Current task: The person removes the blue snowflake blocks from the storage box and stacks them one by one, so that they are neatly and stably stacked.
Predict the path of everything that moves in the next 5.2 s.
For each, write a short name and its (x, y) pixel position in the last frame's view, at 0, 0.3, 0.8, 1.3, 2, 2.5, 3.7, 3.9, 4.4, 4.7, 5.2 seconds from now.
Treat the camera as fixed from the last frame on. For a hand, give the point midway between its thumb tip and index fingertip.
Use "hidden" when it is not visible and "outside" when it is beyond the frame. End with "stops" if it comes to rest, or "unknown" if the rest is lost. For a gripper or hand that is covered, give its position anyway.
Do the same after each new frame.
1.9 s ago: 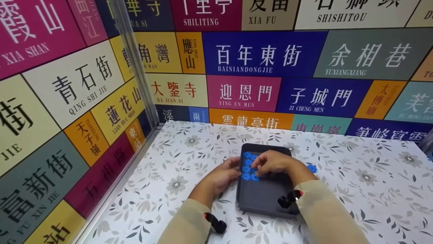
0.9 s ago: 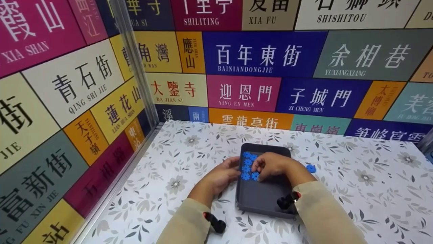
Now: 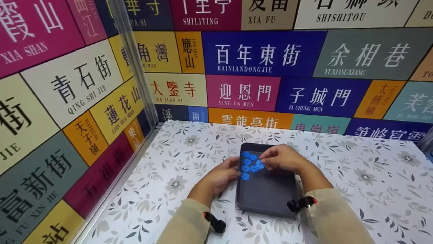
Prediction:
blue snowflake block: (260, 164) (271, 160) (299, 159) (311, 165) stops
right hand: (265, 158) (277, 153) (305, 152) (316, 159) (316, 160) (318, 160) (317, 161) (315, 157) (298, 150) (282, 146) (265, 144)

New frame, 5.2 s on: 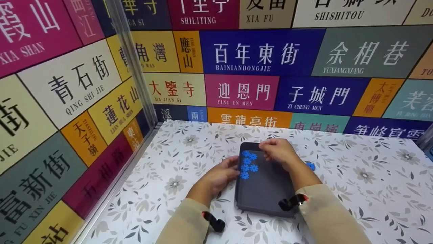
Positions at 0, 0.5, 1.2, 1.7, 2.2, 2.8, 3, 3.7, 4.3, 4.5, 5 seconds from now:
blue snowflake block: (254, 168) (254, 168) (254, 168) (253, 168) (253, 167) (252, 148) (256, 145) (296, 148) (309, 158) (311, 163) (310, 165)
right hand: (264, 143) (259, 145) (257, 161) (258, 165) (258, 164) (257, 141) (264, 138) (304, 141) (315, 152) (317, 155) (318, 157)

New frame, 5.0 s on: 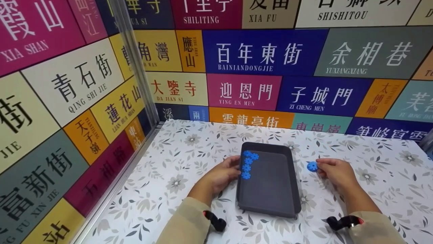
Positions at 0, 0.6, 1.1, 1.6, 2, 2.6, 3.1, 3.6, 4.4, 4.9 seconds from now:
right hand: (320, 158) (320, 159) (320, 160) (320, 159) (320, 156) (306, 148) (288, 143) (271, 136) (261, 144) (260, 149)

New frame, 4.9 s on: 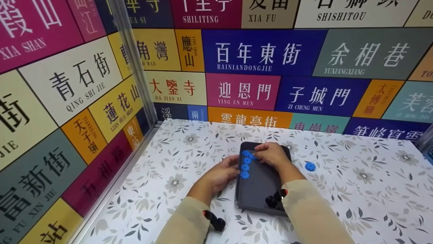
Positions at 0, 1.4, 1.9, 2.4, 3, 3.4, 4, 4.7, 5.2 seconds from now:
blue snowflake block: (253, 157) (254, 156) (254, 155) (260, 137) (286, 141) (308, 149) (313, 160) (310, 164) (310, 165)
right hand: (258, 149) (259, 153) (259, 148) (267, 131) (292, 134) (315, 143) (320, 154) (318, 157) (318, 158)

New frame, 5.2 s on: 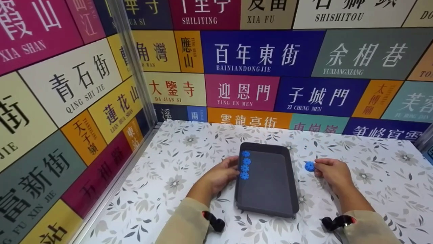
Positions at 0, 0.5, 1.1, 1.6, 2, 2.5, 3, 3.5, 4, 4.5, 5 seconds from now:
right hand: (317, 159) (318, 159) (314, 152) (294, 144) (273, 137) (256, 136) (251, 143) (246, 163) (250, 169) stops

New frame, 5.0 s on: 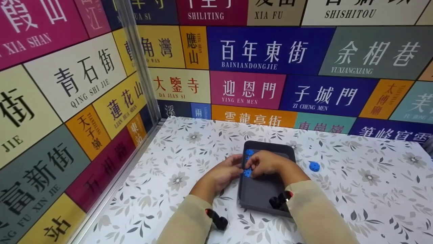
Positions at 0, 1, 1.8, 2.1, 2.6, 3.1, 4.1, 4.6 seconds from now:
blue snowflake block: (248, 173) (249, 166) (267, 146) (285, 150) (311, 157) (316, 163) stops
right hand: (254, 170) (255, 159) (274, 140) (292, 143) (315, 151) (321, 157) stops

